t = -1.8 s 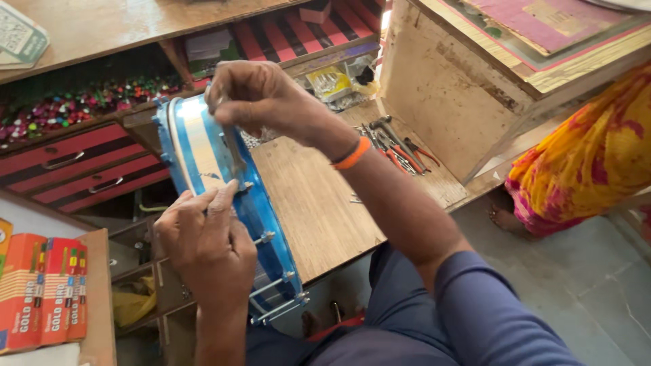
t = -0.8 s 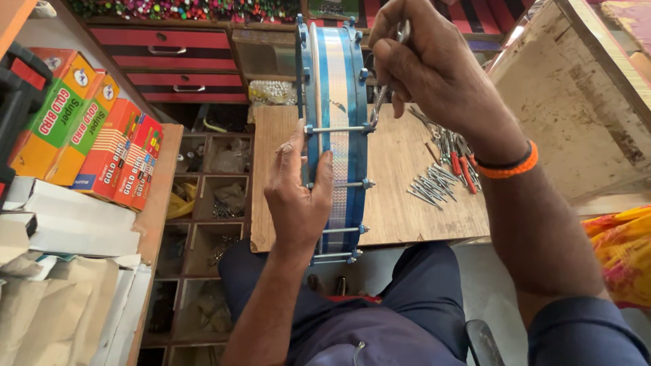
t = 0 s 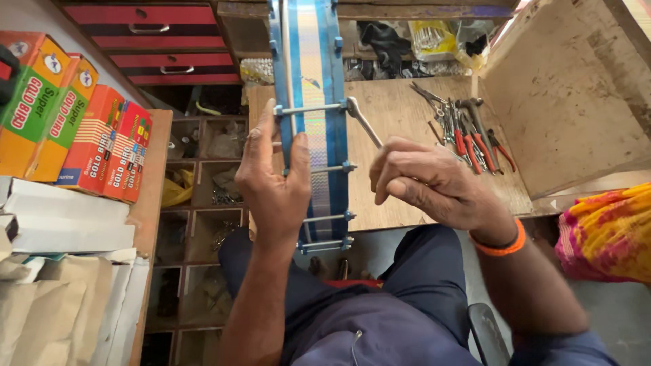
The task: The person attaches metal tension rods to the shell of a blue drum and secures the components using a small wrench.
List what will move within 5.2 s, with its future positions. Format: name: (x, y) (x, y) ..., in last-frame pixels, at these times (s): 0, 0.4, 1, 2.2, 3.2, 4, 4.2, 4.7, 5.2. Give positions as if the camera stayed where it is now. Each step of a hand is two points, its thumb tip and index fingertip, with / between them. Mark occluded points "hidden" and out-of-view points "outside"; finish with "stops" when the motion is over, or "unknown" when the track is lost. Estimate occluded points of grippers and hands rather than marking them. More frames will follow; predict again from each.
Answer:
blue drum with silver band: (313, 124) (320, 124) (321, 127) (318, 135) stops
small silver wrench: (374, 137) (358, 127) hidden (393, 183) stops
metal tension rod: (313, 108) (321, 113) (323, 116) (319, 117) (321, 111) (316, 115) (319, 115) (315, 119) (301, 120)
left hand: (299, 136)/(271, 104) (304, 141)/(278, 106) (306, 142)/(279, 108) (351, 146)/(277, 109) (278, 106)/(278, 119) (279, 96)/(282, 130) (288, 108)/(279, 130) (275, 103)/(277, 129) (263, 97)/(261, 138)
right hand: (382, 194)/(380, 197) (364, 141)/(370, 128) (389, 167)/(390, 171) (361, 123)/(364, 105) (364, 109)/(364, 98) (352, 120)/(342, 102) (354, 120)/(343, 103) stops

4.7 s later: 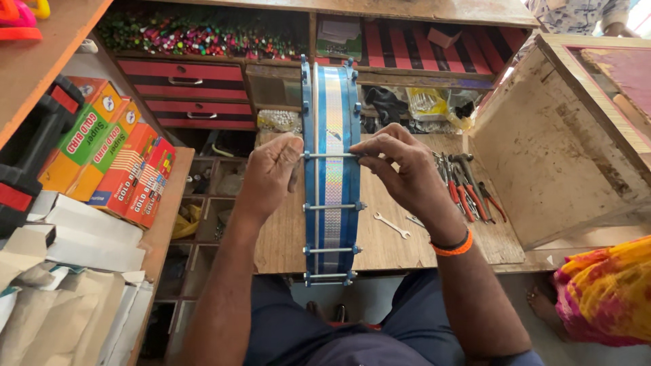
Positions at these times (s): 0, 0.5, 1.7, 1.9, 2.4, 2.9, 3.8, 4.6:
blue drum with silver band: (332, 173) (332, 172) (337, 159) (322, 158) (330, 149) (324, 167) (329, 175) (333, 175)
small silver wrench: (392, 226) (392, 226) (392, 226) (392, 226) (392, 226) (390, 232) (434, 144) (379, 126)
metal tension rod: (333, 206) (333, 207) (336, 204) (322, 210) (320, 205) (323, 160) (333, 144) (341, 162)
left hand: (300, 141)/(298, 163) (289, 136)/(283, 169) (317, 207)/(292, 184) (320, 216)/(295, 196) (318, 207)/(298, 195) (311, 175)/(299, 157) (320, 161)/(302, 144) (325, 179)/(310, 158)
right hand: (360, 161)/(353, 148) (363, 161)/(354, 148) (431, 204)/(434, 200) (422, 235)/(424, 232) (425, 221)/(425, 214) (396, 238)/(401, 235) (462, 115)/(456, 112) (377, 89)/(377, 92)

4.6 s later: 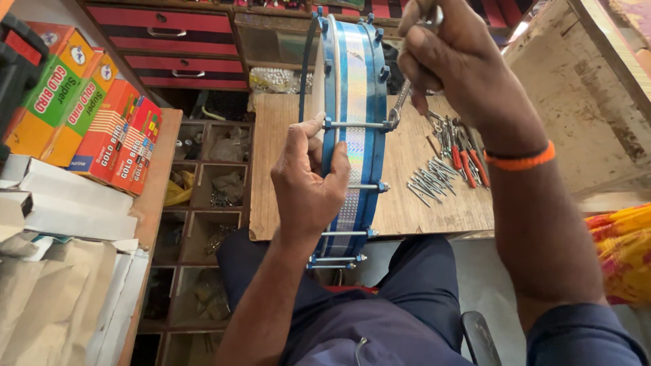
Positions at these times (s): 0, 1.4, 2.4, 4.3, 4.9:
blue drum with silver band: (349, 140) (349, 127) (346, 142) (349, 139) (335, 113)
small silver wrench: (409, 81) (396, 107) (410, 125) hidden (382, 98)
metal tension rod: (358, 125) (353, 71) (349, 79) (353, 83) (338, 71)
left hand: (339, 144)/(323, 119) (336, 88)/(318, 69) (332, 95)/(313, 79) (334, 92)/(315, 77) (322, 88)/(306, 72)
right hand: (412, 32)/(410, 37) (391, 145)/(389, 118) (413, 117)/(403, 118) unknown

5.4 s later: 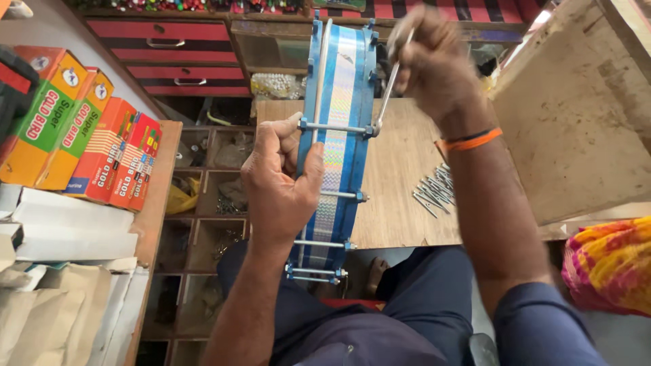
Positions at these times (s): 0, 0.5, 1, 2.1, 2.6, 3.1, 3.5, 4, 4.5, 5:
blue drum with silver band: (334, 150) (320, 147) (322, 159) (300, 172) (302, 178) (309, 178) (310, 178) (317, 172) (317, 170) (315, 159)
small silver wrench: (392, 81) (389, 165) (388, 200) stops
metal tension rod: (338, 127) (320, 102) (327, 116) (297, 130) (301, 158) (307, 163) (308, 155) stops
left hand: (319, 143)/(301, 120) (303, 120)/(283, 102) (306, 129)/(290, 108) (268, 136)/(261, 132) (257, 164)/(260, 162) (273, 159)/(264, 164) (272, 144)/(266, 159) (278, 160)/(278, 155) (277, 159)/(276, 157) (303, 177)/(274, 146)
right hand: (397, 57)/(398, 51) (382, 201)/(381, 195) (380, 185)/(378, 174) (336, 139)/(336, 129) (339, 169)/(336, 150) (349, 165)/(345, 157) (345, 165)/(343, 141) (362, 148)/(359, 140) (360, 160)/(364, 133) (351, 168)/(360, 154)

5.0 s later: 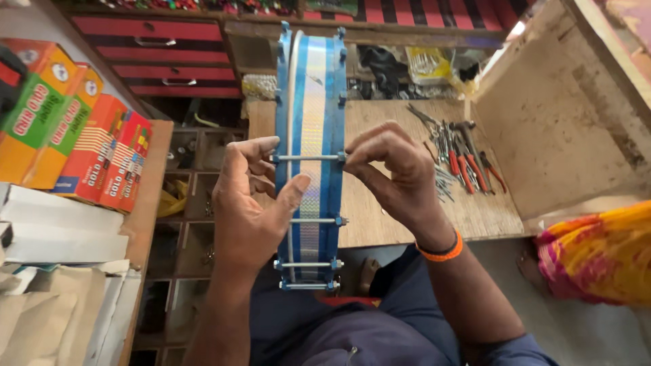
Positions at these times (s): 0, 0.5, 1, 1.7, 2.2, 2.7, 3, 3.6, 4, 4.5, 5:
blue drum with silver band: (311, 161) (317, 158) (318, 140) (315, 155) (307, 165) (309, 163) (308, 160) (310, 167) (311, 164) (322, 165) (313, 141)
small silver wrench: (378, 204) (378, 204) (378, 204) (383, 193) (384, 208) (396, 150) (381, 152) (349, 156) (369, 153) (347, 213) (406, 210)
metal tension rod: (309, 158) (309, 165) (302, 159) (310, 156) (307, 150) (307, 144) (301, 143) (302, 154) (290, 223) (299, 219) hidden
left hand: (300, 177)/(272, 149) (297, 172)/(273, 155) (291, 168)/(265, 154) (292, 171)/(272, 147) (294, 167)/(273, 144) (292, 160)/(272, 138) (290, 161)/(269, 136) (257, 158)/(260, 150) (245, 198)/(247, 196) (289, 216)/(264, 189) (292, 200)/(274, 183)
right hand: (344, 168)/(353, 155) (372, 171)/(377, 162) (421, 213)/(421, 209) (382, 206)/(388, 199) (386, 213)/(391, 208) (402, 152)/(386, 168) (368, 147)/(359, 171) (325, 177)/(341, 173) (341, 169)/(356, 165) (353, 217)/(353, 204) (400, 216)/(407, 216)

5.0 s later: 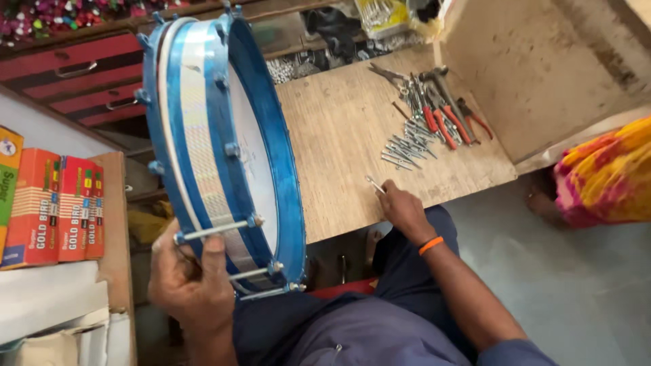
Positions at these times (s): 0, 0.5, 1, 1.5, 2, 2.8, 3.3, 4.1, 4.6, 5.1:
blue drum with silver band: (222, 155) (226, 136) (234, 146) (185, 202) (233, 186) (236, 187) (234, 167) (245, 178) (238, 180) (234, 181)
small silver wrench: (378, 187) (394, 168) (419, 137) (330, 126) (269, 61) (249, 64) (263, 121) (285, 108) (285, 102) (291, 106)
left hand: (212, 231)/(189, 214) (194, 151)/(160, 125) (217, 142)/(166, 105) (149, 178)/(106, 156) (198, 149)/(155, 110) (209, 155)/(174, 107) (188, 136)/(156, 102) (203, 144)/(172, 103) stops
right hand: (377, 191)/(385, 189) (421, 142)/(425, 137) (421, 144)/(429, 138) (336, 101)/(331, 83) outside/(265, 25) (189, 15)/(196, 13) (270, 179)/(259, 179) (291, 106)/(291, 109) (270, 131)/(284, 113) (296, 122)/(299, 121)

